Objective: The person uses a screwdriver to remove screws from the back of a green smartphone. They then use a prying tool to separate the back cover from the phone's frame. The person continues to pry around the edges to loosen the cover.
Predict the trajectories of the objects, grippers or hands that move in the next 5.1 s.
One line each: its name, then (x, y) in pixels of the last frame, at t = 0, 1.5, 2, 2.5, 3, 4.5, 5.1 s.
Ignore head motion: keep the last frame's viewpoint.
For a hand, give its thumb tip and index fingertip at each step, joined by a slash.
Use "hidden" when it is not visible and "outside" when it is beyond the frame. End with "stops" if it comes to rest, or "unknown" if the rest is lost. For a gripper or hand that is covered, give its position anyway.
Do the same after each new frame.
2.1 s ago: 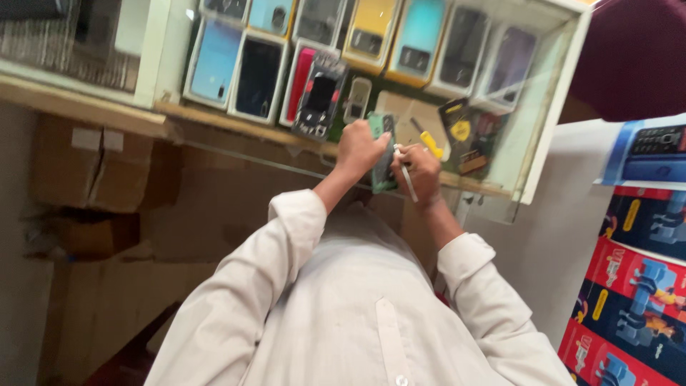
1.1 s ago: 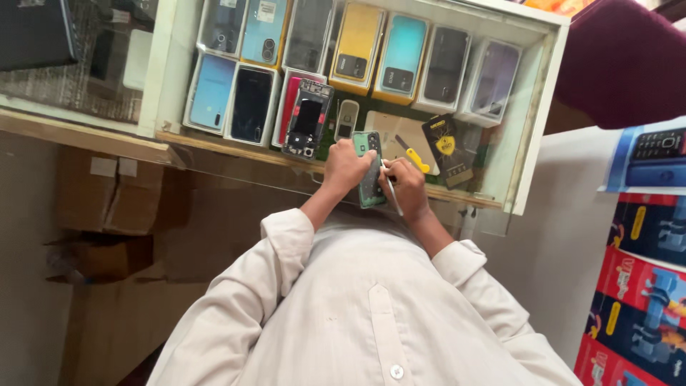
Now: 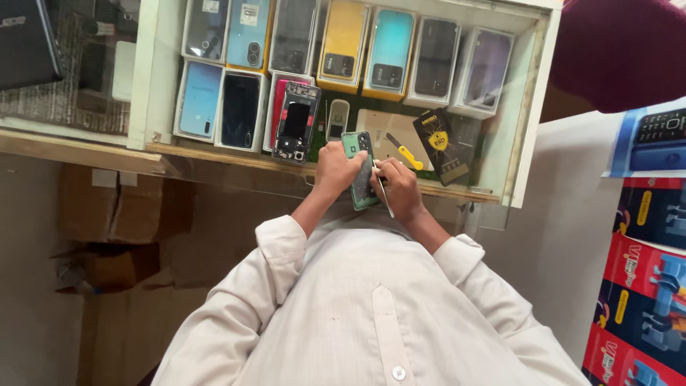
green phone back cover: (361, 172) (373, 159) (361, 139) (347, 138) (349, 145) (354, 139) (361, 142)
thin metal prying tool: (383, 191) (428, 166) (411, 163) (398, 148) (395, 151) (398, 138) (400, 146)
left hand: (365, 152)/(353, 154) (378, 137)/(378, 142) (379, 124)/(374, 125) (368, 123)/(366, 124) (369, 131)/(361, 133) (372, 123)/(367, 125) (373, 130)/(377, 134)
right hand: (371, 173)/(378, 171) (402, 152)/(404, 151) (388, 140)/(392, 138) (393, 175)/(380, 146) (396, 155)/(383, 147) (396, 139)/(400, 138) (397, 142)/(398, 144)

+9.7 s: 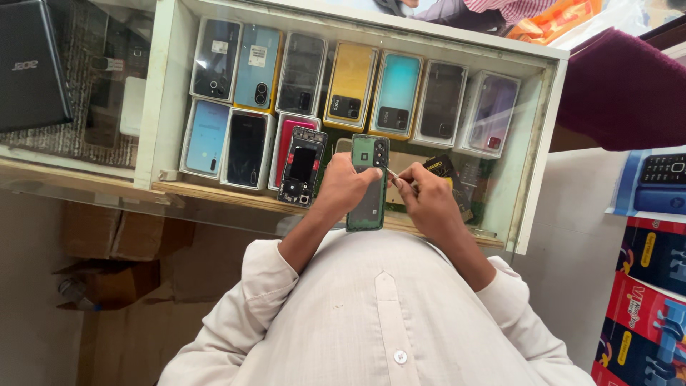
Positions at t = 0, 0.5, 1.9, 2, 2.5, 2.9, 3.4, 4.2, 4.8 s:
thin metal prying tool: (406, 183) (406, 185) (436, 183) (435, 187) (405, 196) (389, 206) (389, 207) (384, 204) (386, 202)
left hand: (378, 172)/(386, 171) (379, 173)/(386, 173) (369, 169)/(374, 170) (369, 170)/(372, 172) (371, 170)/(362, 169) stops
right hand: (397, 180)/(400, 180) (396, 180)/(402, 180) (422, 187)/(417, 165) (417, 185)/(410, 170) (391, 187)/(392, 181) (382, 195)/(386, 194) (379, 193)/(385, 194) (377, 191)/(384, 193) (377, 190)/(382, 188)

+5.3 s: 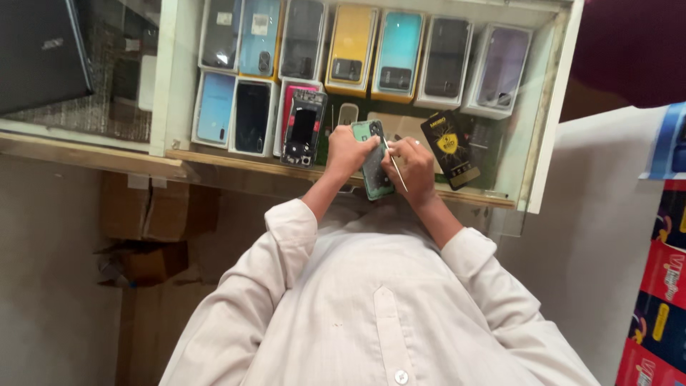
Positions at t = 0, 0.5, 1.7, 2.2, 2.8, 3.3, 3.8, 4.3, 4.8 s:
thin metal prying tool: (396, 166) (397, 166) (396, 166) (397, 163) (394, 164) (394, 162) (403, 143) (413, 137) (415, 134)
left hand: (380, 135)/(371, 134) (381, 135)/(372, 132) (383, 136)/(370, 135) (387, 133)/(372, 134) (383, 136)/(372, 135) (382, 136)/(373, 135) (383, 127)/(378, 123) (367, 125)/(373, 120) (365, 129)/(376, 123)
right hand: (386, 153)/(391, 151) (384, 152)/(390, 152) (385, 150)/(392, 148) (386, 147)/(393, 147) (383, 150)/(389, 147) (385, 150)/(390, 147) (396, 143)/(394, 137) (427, 172)/(394, 123) (431, 127)/(413, 126)

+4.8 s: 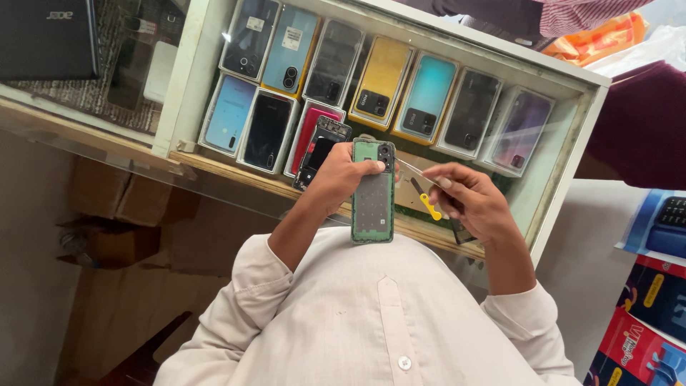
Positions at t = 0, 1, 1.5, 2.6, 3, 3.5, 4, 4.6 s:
thin metal prying tool: (427, 179) (431, 175) (427, 177) (424, 174) (423, 173) (413, 175) (422, 172) (422, 171)
left hand: (380, 167)/(392, 162) (386, 166)/(399, 154) (384, 169)/(401, 155) (385, 169)/(402, 161) (385, 169)/(404, 157) (375, 168)/(395, 143) (383, 168)/(404, 144) (385, 169)/(406, 145)
right hand: (444, 177)/(426, 171) (429, 174)/(428, 166) (423, 175)/(423, 170) (413, 174)/(415, 168) (412, 171)/(417, 171) (406, 173)/(410, 168) (412, 171)/(418, 165) (411, 173)/(412, 161)

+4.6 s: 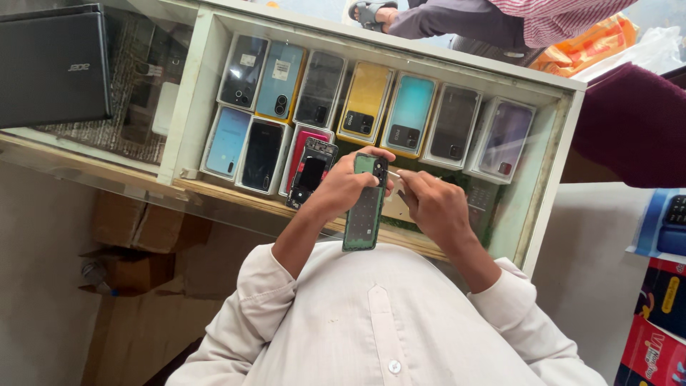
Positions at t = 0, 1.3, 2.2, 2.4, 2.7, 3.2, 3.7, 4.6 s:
green phone back cover: (364, 202) (365, 203) (382, 200) (388, 208) (384, 213) stops
thin metal prying tool: (411, 182) (419, 175) (451, 202) (451, 204) (417, 205) (401, 219) (399, 217) (403, 205)
left hand: (373, 183)/(393, 158) (391, 171)/(395, 163) (377, 172)/(377, 169) (381, 182)/(380, 182) (380, 189)/(377, 192) (382, 188)/(376, 193) (381, 188)/(371, 190) (381, 183)/(374, 187)
right hand: (400, 185)/(400, 173) (408, 174)/(405, 163) (440, 199)/(439, 172) (426, 190)/(418, 184) (399, 198)/(399, 192) (389, 204)/(392, 199) (387, 201)/(390, 197) (389, 190)/(390, 189)

